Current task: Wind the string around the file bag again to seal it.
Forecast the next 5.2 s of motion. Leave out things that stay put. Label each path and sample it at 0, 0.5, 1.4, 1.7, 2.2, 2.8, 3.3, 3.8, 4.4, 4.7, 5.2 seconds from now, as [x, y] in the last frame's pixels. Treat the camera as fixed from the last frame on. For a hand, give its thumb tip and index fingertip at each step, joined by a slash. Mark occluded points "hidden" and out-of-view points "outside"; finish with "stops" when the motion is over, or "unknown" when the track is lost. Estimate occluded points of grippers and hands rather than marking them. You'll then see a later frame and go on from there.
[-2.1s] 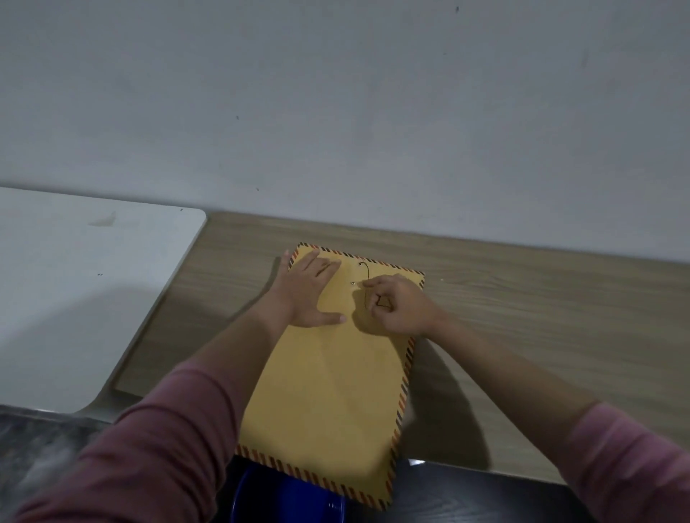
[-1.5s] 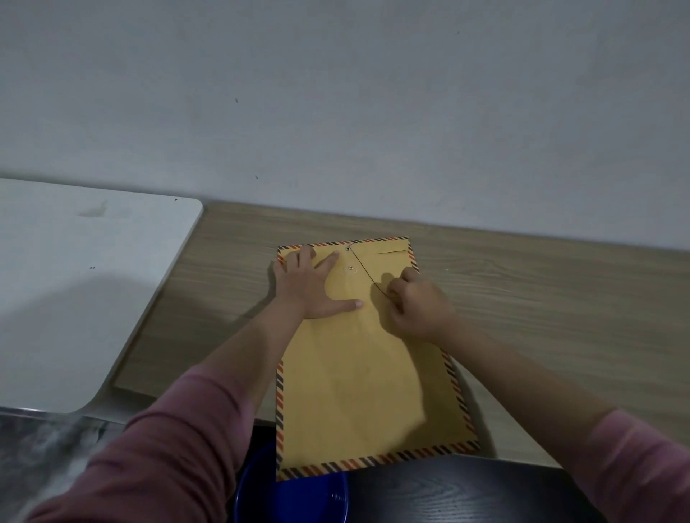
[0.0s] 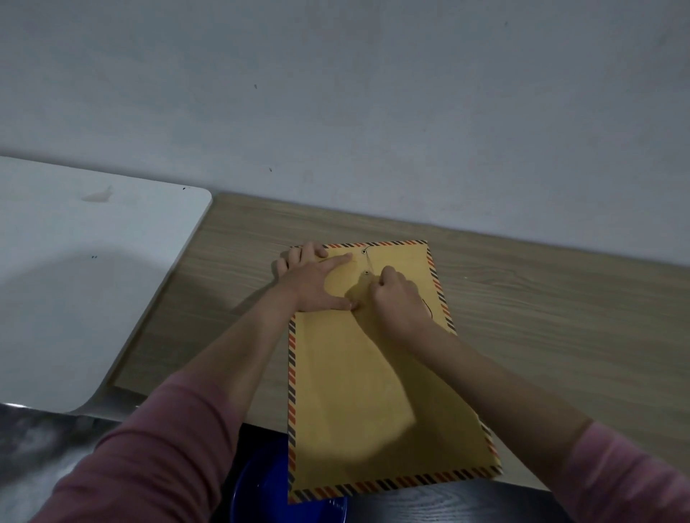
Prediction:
left hand: [360, 303]/[351, 252] [361, 308]/[352, 255] [361, 307]/[350, 252] [362, 308]/[350, 253] [362, 309]/[353, 251] [360, 308]/[353, 251] [361, 307]/[335, 256] stops
right hand: [379, 291]/[377, 283] [364, 264]/[351, 263] [401, 261]/[389, 254] [409, 267]/[396, 263] [393, 299]/[388, 294] [367, 297]/[366, 302] [373, 272]/[360, 266] [372, 249]/[362, 247] [362, 241]/[355, 240] [388, 241]/[380, 239] [407, 278]/[391, 273]

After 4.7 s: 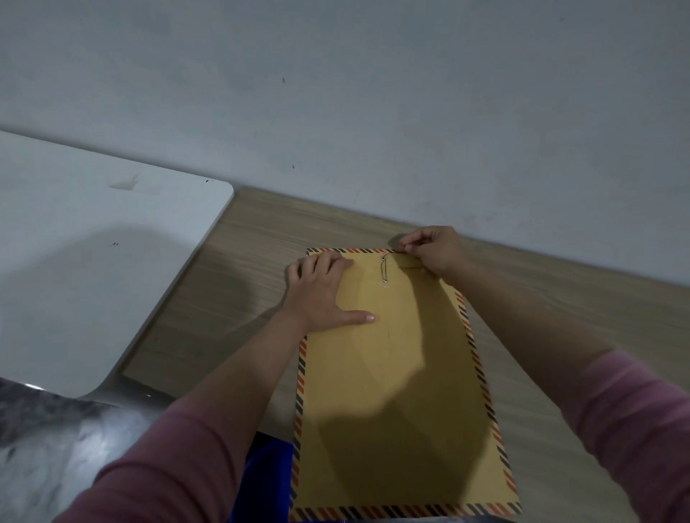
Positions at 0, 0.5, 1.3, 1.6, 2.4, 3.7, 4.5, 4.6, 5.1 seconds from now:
yellow string-tie envelope with striped border: [394, 377] [391, 374] [391, 374] [391, 374] [392, 372] [384, 381] [389, 391] [391, 394] [404, 392]
left hand: [376, 315]/[352, 258] [377, 316]/[352, 260] [377, 314]/[351, 259] [376, 314]/[352, 260] [376, 313]/[351, 260] [373, 322]/[357, 264] [380, 333]/[379, 260] [381, 334]/[384, 257] [389, 333]/[389, 254]
right hand: [409, 248]/[402, 246] [427, 289]/[411, 282] [389, 289]/[396, 279] [399, 282]/[404, 278] [415, 283]/[414, 280] [406, 271]/[404, 269] [419, 301]/[412, 287] [422, 296]/[416, 282] [422, 305]/[421, 297]

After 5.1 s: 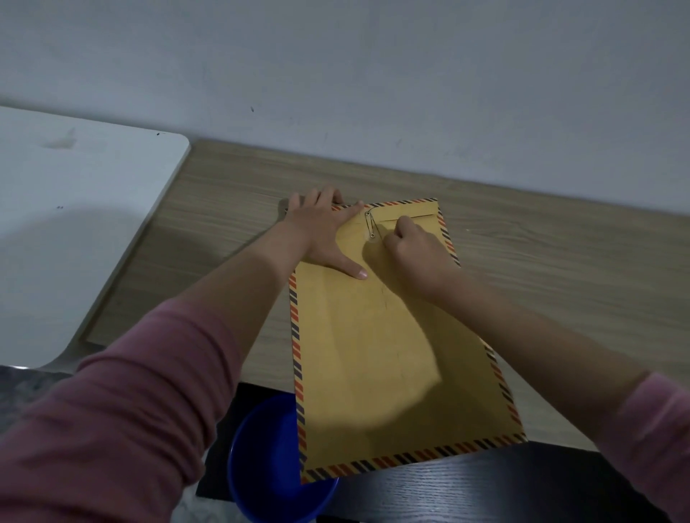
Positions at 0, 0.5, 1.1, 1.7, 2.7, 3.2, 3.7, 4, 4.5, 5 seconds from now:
left hand: [369, 275]/[364, 197] [369, 270]/[365, 201] [369, 269]/[366, 201] [368, 273]/[345, 210] stops
right hand: [400, 246]/[399, 239] [388, 250]/[390, 247] [377, 255]/[374, 249] [367, 212]/[362, 209] [393, 210]/[395, 206] [361, 197]/[363, 188] [352, 201]/[360, 192] [370, 200]/[381, 192] [387, 211]/[396, 207] [397, 225]/[393, 224]

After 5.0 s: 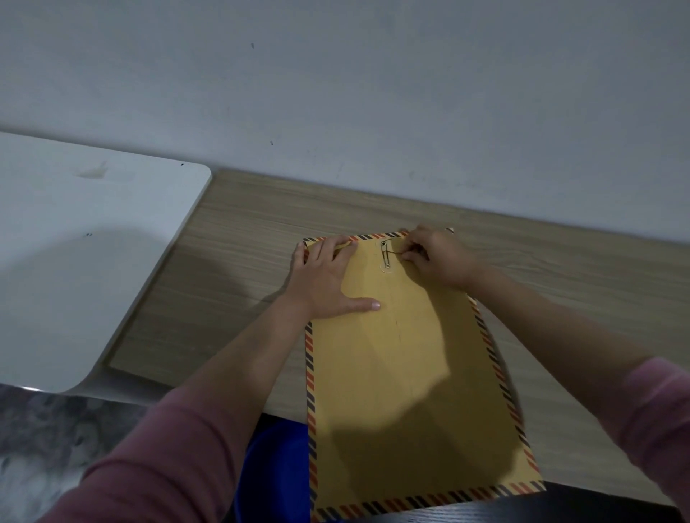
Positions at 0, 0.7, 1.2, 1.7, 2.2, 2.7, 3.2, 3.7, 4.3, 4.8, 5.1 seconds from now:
yellow string-tie envelope with striped border: [402, 363] [402, 362] [402, 362] [402, 363] [397, 351] [412, 327] [409, 321] [410, 315] [392, 306] [382, 172] [352, 254]
left hand: [381, 302]/[356, 238] [381, 303]/[361, 239] [382, 304]/[361, 239] [381, 302]/[360, 239] [381, 284]/[368, 244] [402, 271]/[390, 229] [398, 268]/[381, 232] [395, 289]/[382, 253] [453, 164]/[462, 146] [262, 62]/outside [260, 190]/[243, 118]
right hand: [408, 254]/[404, 252] [370, 237]/[375, 236] [393, 232]/[396, 234] [407, 265]/[403, 264] [408, 280]/[410, 252] [424, 264]/[430, 236] [433, 259]/[461, 235] [474, 274]/[479, 242] [477, 220]/[468, 193] [470, 174]/[529, 113] [438, 224]/[452, 184]

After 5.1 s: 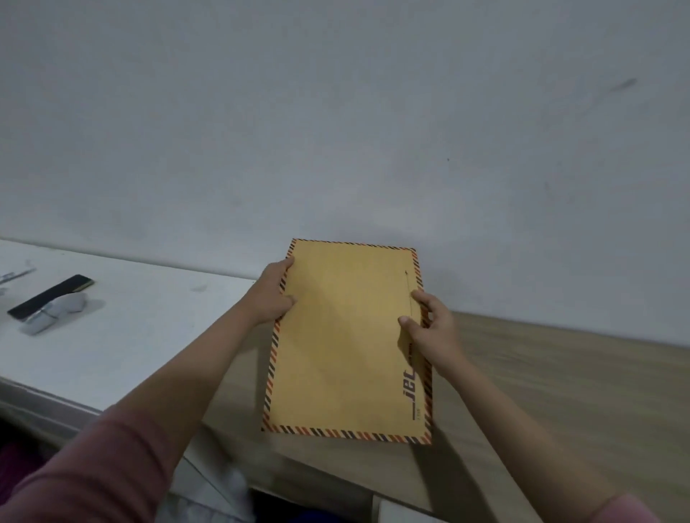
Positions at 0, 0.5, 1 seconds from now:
yellow string-tie envelope with striped border: [349, 335] [334, 367] [333, 366]
left hand: [296, 296]/[291, 259] [318, 346]/[305, 320] [314, 345]/[304, 318]
right hand: [401, 316]/[412, 292] [357, 356]/[379, 336] [351, 363]/[375, 336]

